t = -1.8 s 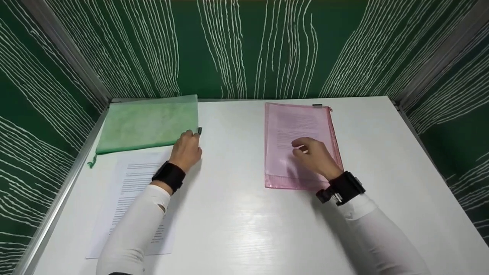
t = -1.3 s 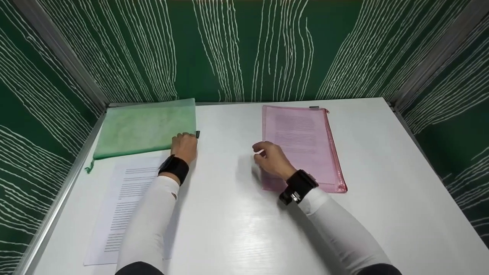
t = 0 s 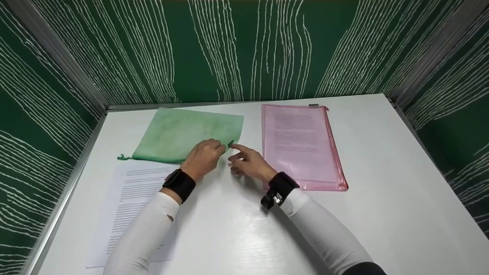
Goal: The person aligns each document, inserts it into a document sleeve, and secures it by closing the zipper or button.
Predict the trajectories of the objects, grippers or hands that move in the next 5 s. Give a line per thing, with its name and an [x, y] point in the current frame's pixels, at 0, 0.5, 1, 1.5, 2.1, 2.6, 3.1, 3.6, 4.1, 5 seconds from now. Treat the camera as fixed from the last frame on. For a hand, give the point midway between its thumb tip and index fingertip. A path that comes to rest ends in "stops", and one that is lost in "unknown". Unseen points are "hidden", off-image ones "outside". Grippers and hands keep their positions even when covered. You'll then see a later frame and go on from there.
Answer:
green mesh zipper document sleeve: [189, 137] [195, 141] [199, 143] [208, 144] [211, 148] [212, 186] [218, 197] [227, 197] [222, 183] [231, 197]
left hand: [230, 148] [239, 159] [221, 165] [186, 157] [194, 148] [250, 176] [258, 179] [265, 182] [266, 181] [280, 187]
right hand: [241, 152] [240, 159] [246, 160] [258, 165] [278, 161] [277, 165] [277, 174] [282, 177] [282, 167] [280, 190]

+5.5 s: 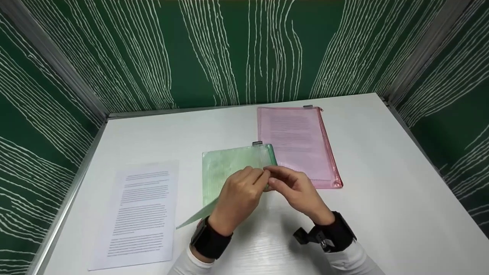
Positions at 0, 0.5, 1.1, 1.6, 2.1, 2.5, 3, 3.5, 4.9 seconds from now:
left hand: [276, 174] [277, 177] [282, 177] [275, 177] [274, 177] [276, 178] [275, 180] [278, 184] [280, 184]
right hand: [275, 175] [274, 182] [282, 178] [285, 175] [276, 176] [278, 176] [276, 176] stops

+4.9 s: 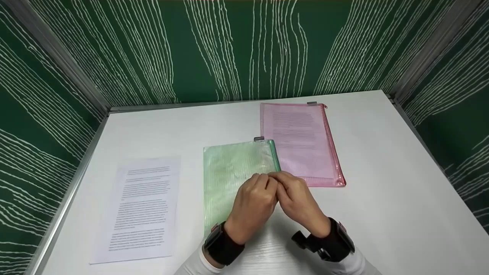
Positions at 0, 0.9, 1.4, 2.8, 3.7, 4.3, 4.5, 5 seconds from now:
left hand: [283, 182] [283, 182] [283, 182] [280, 180] [279, 181] [274, 179] stops

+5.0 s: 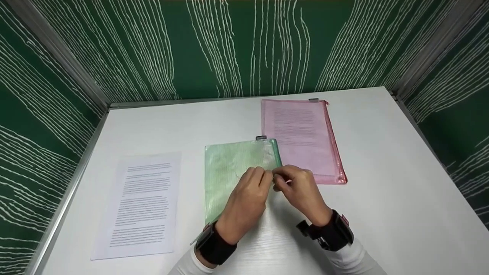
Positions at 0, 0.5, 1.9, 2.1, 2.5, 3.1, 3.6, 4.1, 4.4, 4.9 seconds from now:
left hand: [276, 176] [277, 176] [272, 173] [272, 172] [271, 172] [269, 170] [268, 169] stops

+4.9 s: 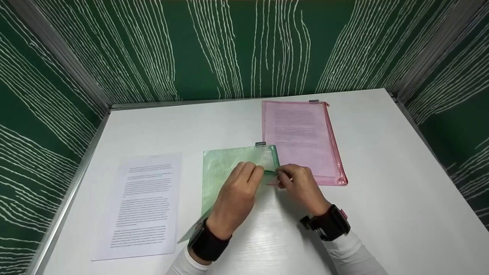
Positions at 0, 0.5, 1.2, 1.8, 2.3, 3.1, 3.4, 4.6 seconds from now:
left hand: [266, 170] [261, 169] [256, 167] [252, 167] [252, 169] [255, 173] [256, 173] [257, 176]
right hand: [286, 172] [287, 171] [288, 171] [290, 170] [292, 168] [295, 167] [296, 166] [304, 164]

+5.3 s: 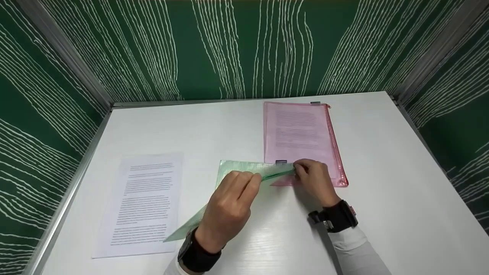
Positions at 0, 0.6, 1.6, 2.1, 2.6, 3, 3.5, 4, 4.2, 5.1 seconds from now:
green mesh zipper document sleeve: [237, 189] [240, 191] [264, 198] [269, 188] [273, 188] [259, 177] [222, 151] [219, 149] [221, 152] [222, 151]
left hand: [260, 177] [275, 181] [330, 261] [318, 268] [246, 173] [228, 171] [194, 147] [193, 136] [197, 136] [184, 164]
right hand: [304, 164] [293, 167] [298, 148] [306, 134] [306, 131] [304, 128] [271, 167] [266, 178] [266, 178] [271, 171]

